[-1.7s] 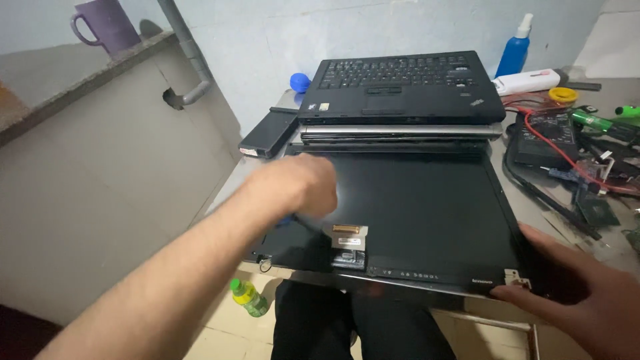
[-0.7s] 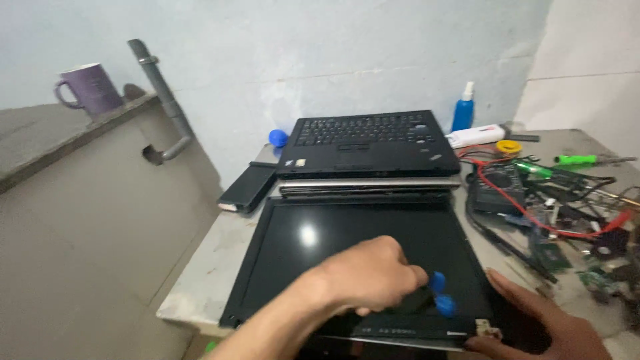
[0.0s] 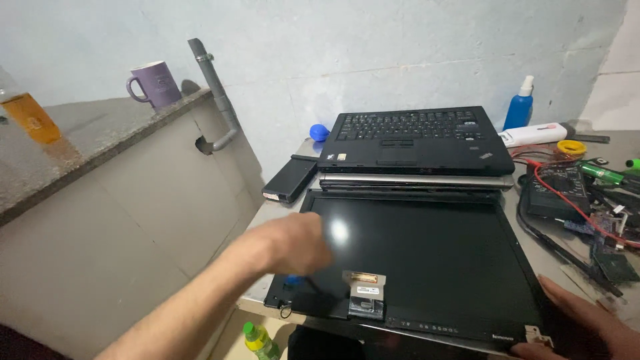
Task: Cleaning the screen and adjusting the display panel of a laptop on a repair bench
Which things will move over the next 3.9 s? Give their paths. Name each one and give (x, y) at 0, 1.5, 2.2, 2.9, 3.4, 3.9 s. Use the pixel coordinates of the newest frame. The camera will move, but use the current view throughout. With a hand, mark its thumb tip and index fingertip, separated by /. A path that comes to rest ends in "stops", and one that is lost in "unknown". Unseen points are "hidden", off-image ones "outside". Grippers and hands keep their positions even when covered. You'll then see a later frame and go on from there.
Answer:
small brush with blue bristles and black handle: (296, 279) (531, 291) (375, 265) hidden hidden (291, 282)
left hand: (320, 254)/(304, 270) (517, 283)/(479, 295) (362, 246)/(326, 255) (324, 270)/(307, 284) (371, 255)/(369, 256) (293, 245)/(290, 256)
right hand: (527, 359)/(536, 277) (518, 348)/(543, 277) (518, 352)/(546, 276) (523, 350)/(536, 275) outside/(542, 280) (369, 315)/(385, 266)

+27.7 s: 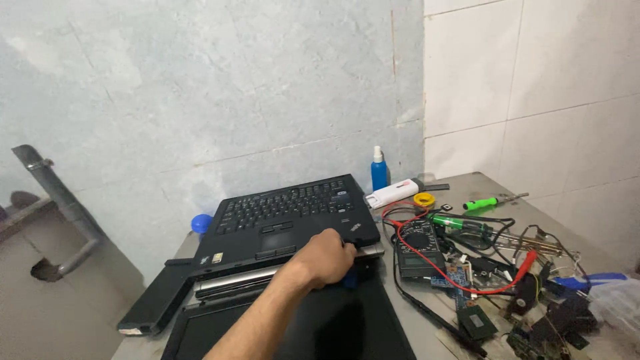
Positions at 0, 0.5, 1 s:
small brush with blue bristles and black handle: (351, 273) (375, 256) (375, 263)
left hand: (350, 246)/(340, 266) (366, 248)/(348, 252) (367, 271)/(350, 269)

